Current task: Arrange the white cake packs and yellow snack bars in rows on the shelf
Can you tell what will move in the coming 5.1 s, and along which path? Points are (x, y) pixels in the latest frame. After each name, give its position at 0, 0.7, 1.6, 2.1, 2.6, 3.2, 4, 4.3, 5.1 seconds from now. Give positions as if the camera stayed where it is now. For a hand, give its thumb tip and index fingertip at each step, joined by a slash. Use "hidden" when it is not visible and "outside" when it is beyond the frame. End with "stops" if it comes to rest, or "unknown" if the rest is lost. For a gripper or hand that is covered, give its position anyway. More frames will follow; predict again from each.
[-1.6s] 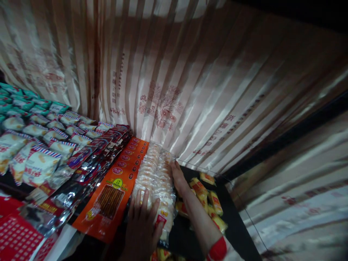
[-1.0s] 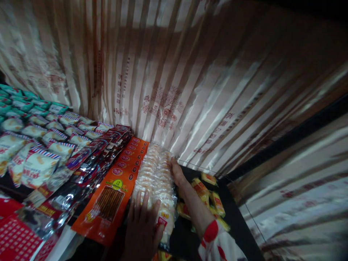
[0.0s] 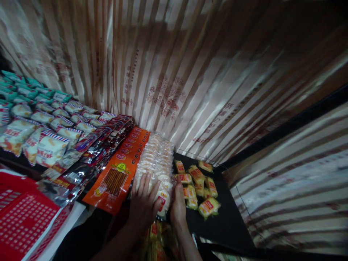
left hand: (160, 198)/(158, 182) (157, 197)/(158, 182) (151, 132)/(152, 131) stops

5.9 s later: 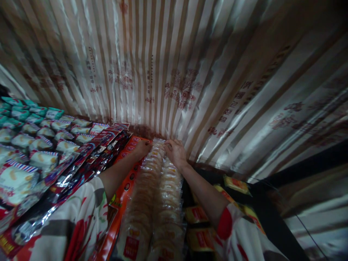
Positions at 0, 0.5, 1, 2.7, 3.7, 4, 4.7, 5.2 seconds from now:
left hand: (152, 146)/(151, 150) (151, 146)/(151, 146) (151, 154)/(151, 154) unknown
right hand: (165, 145)/(165, 145) (165, 151)/(165, 152) (166, 150)/(165, 149) (162, 158)/(162, 159) (162, 158)/(162, 158) (160, 164)/(160, 163) (161, 162)/(160, 164) (158, 168)/(159, 167)

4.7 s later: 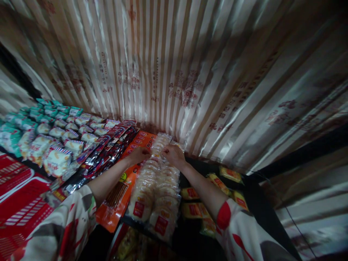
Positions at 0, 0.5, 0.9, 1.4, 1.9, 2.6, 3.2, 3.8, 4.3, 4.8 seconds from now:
left hand: (151, 157)/(149, 159) (151, 154)/(152, 154) (148, 158)/(144, 161) (148, 157)/(147, 158) (146, 158)/(141, 163) (146, 160)/(145, 162) (143, 171)/(143, 170) (145, 164)/(143, 165) (141, 175)/(141, 176) (141, 168)/(141, 170)
right hand: (164, 152)/(163, 154) (161, 156)/(162, 156) (162, 155)/(162, 156) (160, 155)/(160, 155) (160, 160)/(160, 161) (155, 163)/(157, 162) (156, 163)/(157, 163) (154, 169)/(156, 168) (155, 168)/(157, 168) (152, 168)/(155, 168)

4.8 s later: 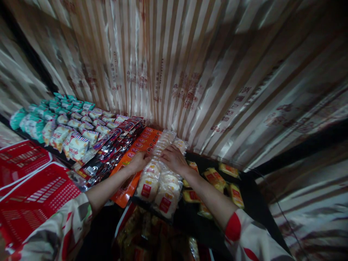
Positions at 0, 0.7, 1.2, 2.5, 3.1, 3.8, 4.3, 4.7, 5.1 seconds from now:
row of white cake packs: (172, 170) (172, 170) (172, 170) (172, 170) (172, 170) (169, 172) (166, 176) stops
left hand: (150, 158)/(148, 160) (146, 169)/(144, 170) (148, 163)/(147, 165) (143, 171)/(142, 171) (142, 168)/(144, 164) (182, 138)/(183, 139) stops
right hand: (159, 158)/(161, 159) (160, 163)/(161, 163) (157, 167)/(160, 165) (165, 162)/(164, 162) (186, 164)/(183, 164) (193, 142)/(190, 140) (190, 141)/(187, 141) (190, 140)/(189, 141) (186, 145)/(186, 143)

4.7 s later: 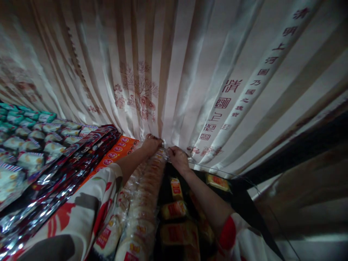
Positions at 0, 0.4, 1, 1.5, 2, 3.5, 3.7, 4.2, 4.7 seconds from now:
left hand: (159, 145)/(159, 148) (159, 148)/(160, 150) (159, 147)/(159, 149) (159, 150)/(159, 151) (156, 151)/(157, 151) (154, 157)/(154, 156) (153, 158)/(153, 157) (153, 158)/(152, 157) (151, 156)/(151, 157)
right hand: (169, 151)/(169, 152) (166, 157)/(165, 154) (168, 153)/(169, 154) (164, 159)/(163, 159) (167, 156)/(167, 155) (156, 168)/(157, 170) (153, 171)/(153, 172) (152, 172)/(152, 174) (157, 165)/(157, 166)

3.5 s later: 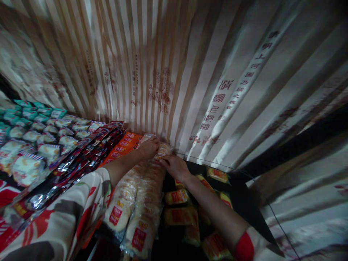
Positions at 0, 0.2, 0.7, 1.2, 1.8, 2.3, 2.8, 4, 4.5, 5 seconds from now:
left hand: (159, 150)/(159, 150) (158, 151)/(158, 151) (158, 151)/(157, 150) (156, 150)/(156, 151) (157, 156)/(157, 156) (157, 158)/(156, 156) (152, 160)/(152, 161) (154, 164)/(152, 165) (154, 168)/(151, 167) (149, 170)/(149, 169)
right hand: (161, 160)/(162, 162) (159, 162)/(158, 163) (158, 163)/(157, 165) (161, 158)/(162, 159) (163, 159)/(164, 160) (159, 166)/(159, 167) (161, 163)/(162, 161) (158, 175)/(158, 175) (160, 173)/(160, 174) (156, 183)/(158, 182)

